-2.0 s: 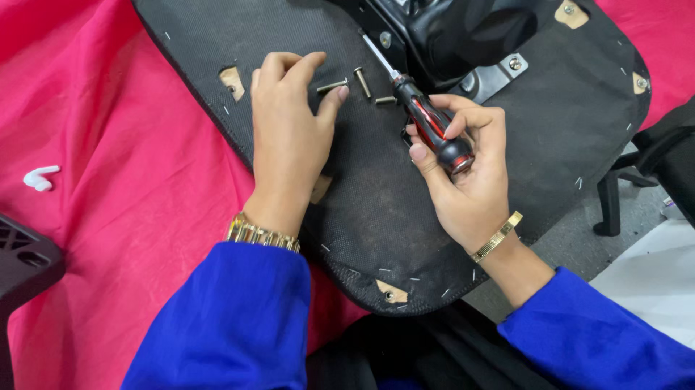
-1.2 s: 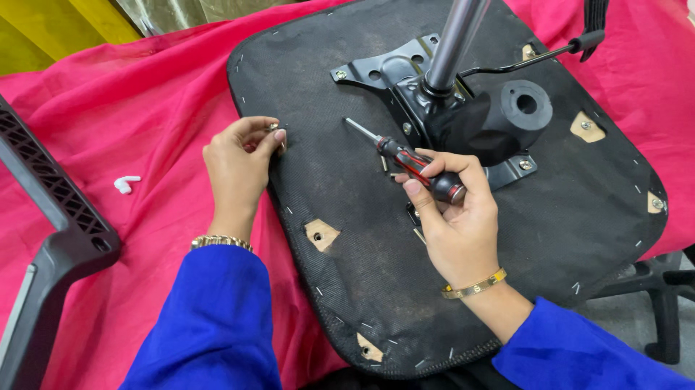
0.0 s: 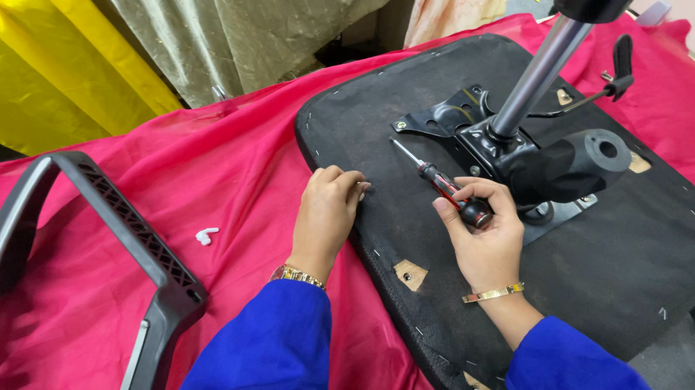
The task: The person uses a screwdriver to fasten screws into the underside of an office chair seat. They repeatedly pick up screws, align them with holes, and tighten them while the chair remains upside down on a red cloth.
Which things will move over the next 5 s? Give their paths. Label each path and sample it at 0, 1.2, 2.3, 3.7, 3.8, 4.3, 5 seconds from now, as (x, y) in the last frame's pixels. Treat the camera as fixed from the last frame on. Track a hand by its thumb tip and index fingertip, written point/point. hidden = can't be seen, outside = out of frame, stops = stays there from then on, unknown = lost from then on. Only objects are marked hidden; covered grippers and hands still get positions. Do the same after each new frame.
red and black screwdriver: (440, 181) (412, 116) (374, 110) (374, 102) (378, 104) (389, 110) (383, 103)
left hand: (363, 185)/(360, 179) (367, 186)/(360, 177) (372, 194)/(364, 180) (398, 113)/(363, 75) (405, 108)/(364, 80) (412, 122)/(382, 74) (406, 117)/(383, 81)
right hand: (439, 202)/(458, 194) (405, 101)/(452, 43) (379, 83)/(389, 35) (395, 95)/(378, 46) (400, 89)/(386, 45) (394, 105)/(378, 61) (394, 109)/(389, 55)

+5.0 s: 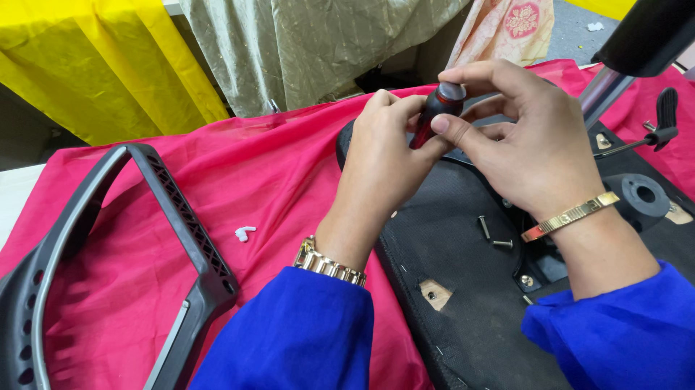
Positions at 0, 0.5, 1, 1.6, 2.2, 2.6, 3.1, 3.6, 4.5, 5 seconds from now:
red and black screwdriver: (432, 119) (434, 121) (431, 124) (433, 121) (430, 127) (428, 126) (435, 122) (434, 132) (424, 140) (421, 148)
left hand: (452, 136)/(434, 100) (464, 135)/(438, 104) (461, 129)/(442, 99) (454, 130)/(439, 95) (455, 136)/(421, 110) (445, 136)/(419, 96) (451, 141)/(427, 98) (456, 138)/(437, 97) (443, 154)/(437, 124) (432, 153)/(435, 121)
right hand: (443, 125)/(446, 75) (445, 111)/(450, 75) (437, 114)/(446, 79) (441, 118)/(449, 77) (456, 122)/(439, 92) (450, 128)/(438, 94) (448, 125)/(441, 91) (446, 126)/(455, 88) (434, 130)/(448, 103) (430, 139)/(437, 109)

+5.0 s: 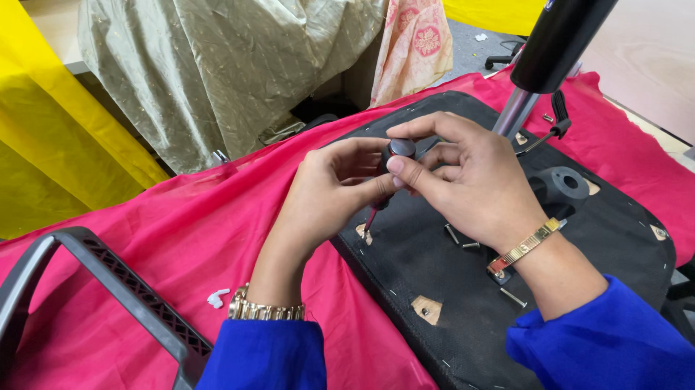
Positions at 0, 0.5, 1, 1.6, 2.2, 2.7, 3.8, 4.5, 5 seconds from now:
red and black screwdriver: (388, 175) (390, 181) (385, 186) (376, 172) (380, 165) (388, 165) (407, 180) (389, 181) (393, 177)
left hand: (399, 178)/(393, 147) (397, 177)/(388, 142) (394, 178)/(384, 147) (399, 181)/(376, 141) (398, 171)/(375, 132) (403, 172)/(383, 138) (406, 247)/(332, 199) (423, 269)/(348, 212) (425, 271)/(351, 214)
right hand: (395, 167)/(394, 138) (409, 159)/(400, 128) (403, 165)/(384, 136) (387, 169)/(384, 138) (386, 169)/(385, 132) (392, 159)/(400, 132) (393, 165)/(430, 138) (393, 162)/(404, 120) (402, 155)/(410, 113)

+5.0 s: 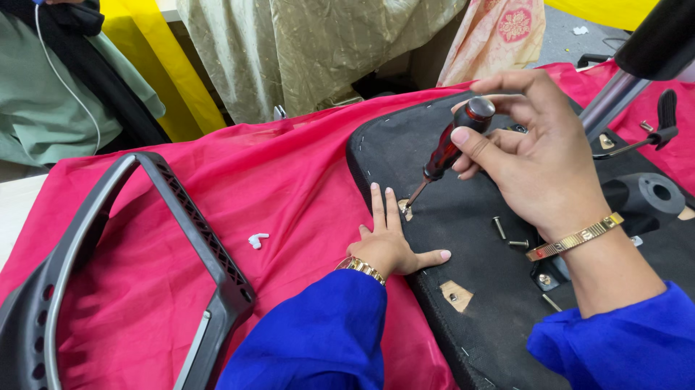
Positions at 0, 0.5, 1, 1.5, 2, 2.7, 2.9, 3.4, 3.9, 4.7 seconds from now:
red and black screwdriver: (444, 155) (447, 156) (443, 153) (439, 138) (439, 136) (444, 144) (444, 139) (436, 149) (451, 132) (450, 143)
left hand: (451, 262)/(386, 191) (450, 260)/(384, 190) (469, 195)/(445, 139) (457, 142)/(419, 123) (463, 142)/(431, 113) (464, 139)/(442, 112) (460, 143)/(442, 107) (464, 137)/(426, 117) (465, 140)/(457, 88) (472, 147)/(458, 94)
right hand: (459, 132)/(478, 88) (458, 132)/(488, 88) (455, 129)/(481, 93) (447, 133)/(466, 106) (455, 122)/(464, 92) (446, 134)/(449, 96) (460, 130)/(455, 93) (460, 139)/(447, 107) (467, 129)/(468, 90) (463, 125)/(473, 92)

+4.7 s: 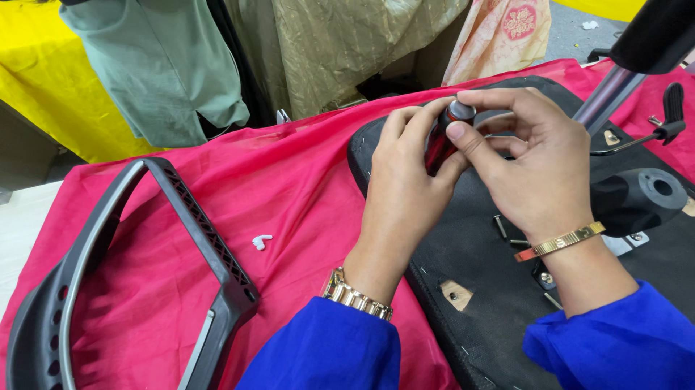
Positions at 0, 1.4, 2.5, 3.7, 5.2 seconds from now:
red and black screwdriver: (441, 144) (446, 130) (446, 144) (435, 148) (430, 143)
left hand: (463, 148)/(446, 97) (457, 142)/(433, 101) (462, 151)/(443, 122) (460, 157)/(441, 101) (451, 147)/(431, 93)
right hand: (452, 127)/(460, 94) (460, 120)/(452, 96) (448, 133)/(454, 105) (447, 141)/(454, 108) (448, 134)/(434, 106)

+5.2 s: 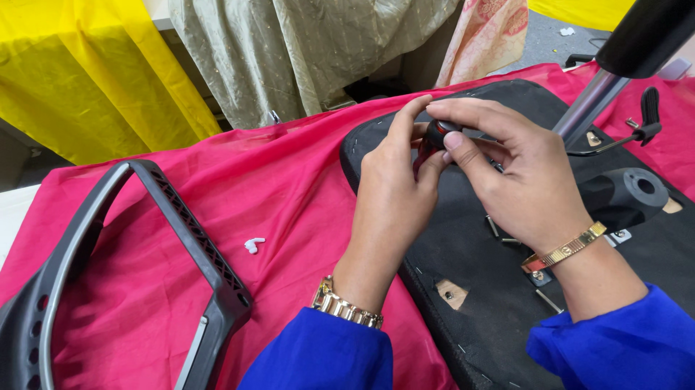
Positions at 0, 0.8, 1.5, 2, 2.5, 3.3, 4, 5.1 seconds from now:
red and black screwdriver: (429, 147) (426, 163) (423, 162) (421, 159) (422, 167) (418, 180) (419, 178) (424, 176)
left hand: (449, 151)/(429, 97) (450, 165)/(438, 122) (443, 171)/(433, 130) (435, 171)/(426, 132) (430, 168)/(429, 135) (428, 175)/(429, 151) (426, 169)/(435, 145) (432, 167)/(433, 151)
right hand: (448, 139)/(434, 110) (434, 152)/(444, 119) (436, 155)/(443, 118) (435, 161)/(434, 120) (447, 146)/(444, 113) (435, 151)/(417, 124) (439, 149)/(423, 124) (441, 146)/(432, 110)

